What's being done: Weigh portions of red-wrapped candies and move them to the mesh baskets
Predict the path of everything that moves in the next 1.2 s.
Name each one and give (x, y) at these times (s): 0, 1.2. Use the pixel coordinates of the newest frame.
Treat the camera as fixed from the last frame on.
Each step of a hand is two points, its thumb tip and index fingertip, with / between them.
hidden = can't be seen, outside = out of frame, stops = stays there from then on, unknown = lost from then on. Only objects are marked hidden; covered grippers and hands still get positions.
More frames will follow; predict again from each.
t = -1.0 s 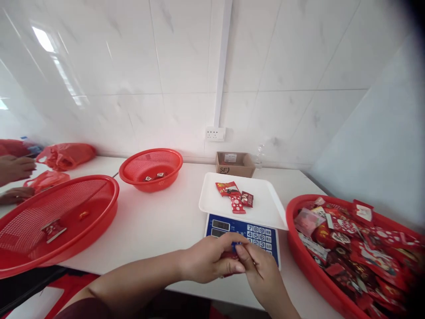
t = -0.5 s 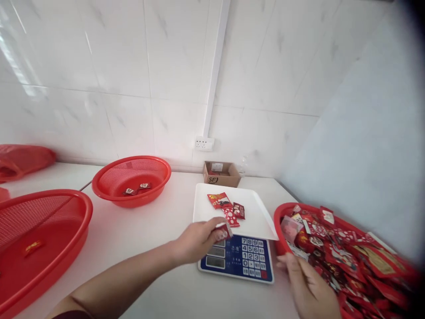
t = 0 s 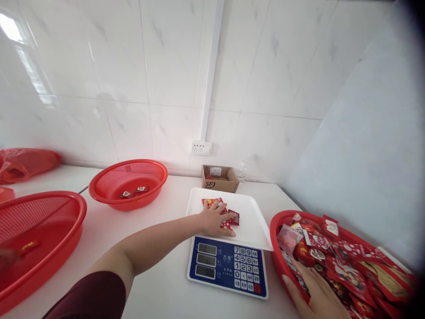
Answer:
left hand: (237, 237)/(236, 214) (235, 225)/(233, 213)

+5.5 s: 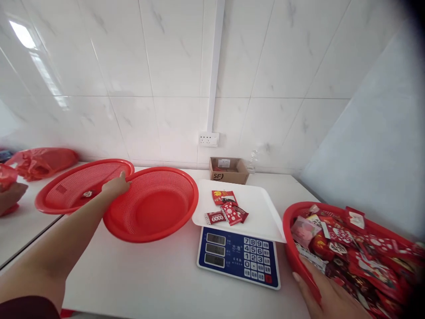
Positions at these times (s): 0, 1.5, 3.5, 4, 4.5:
small red mesh basket: (151, 204) (160, 190) (160, 190) (161, 191) (159, 176)
red and yellow candy packet: (224, 197) (228, 195) (177, 179) stops
red white-dotted candy packet: (232, 213) (233, 212) (166, 172) stops
left hand: (132, 180)/(124, 171) (234, 227)/(239, 200) (214, 199)/(223, 196) (170, 219)/(175, 205) (177, 193)/(175, 191)

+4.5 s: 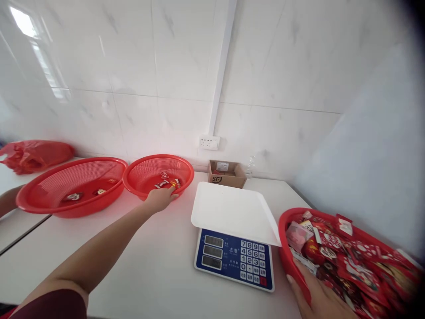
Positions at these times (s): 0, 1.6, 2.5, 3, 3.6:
small red mesh basket: (159, 176) (169, 177) stops
right hand: (294, 279)/(289, 260) (364, 270)/(361, 259) (392, 301)/(373, 290) (346, 245)/(340, 243) (249, 202)/(244, 196)

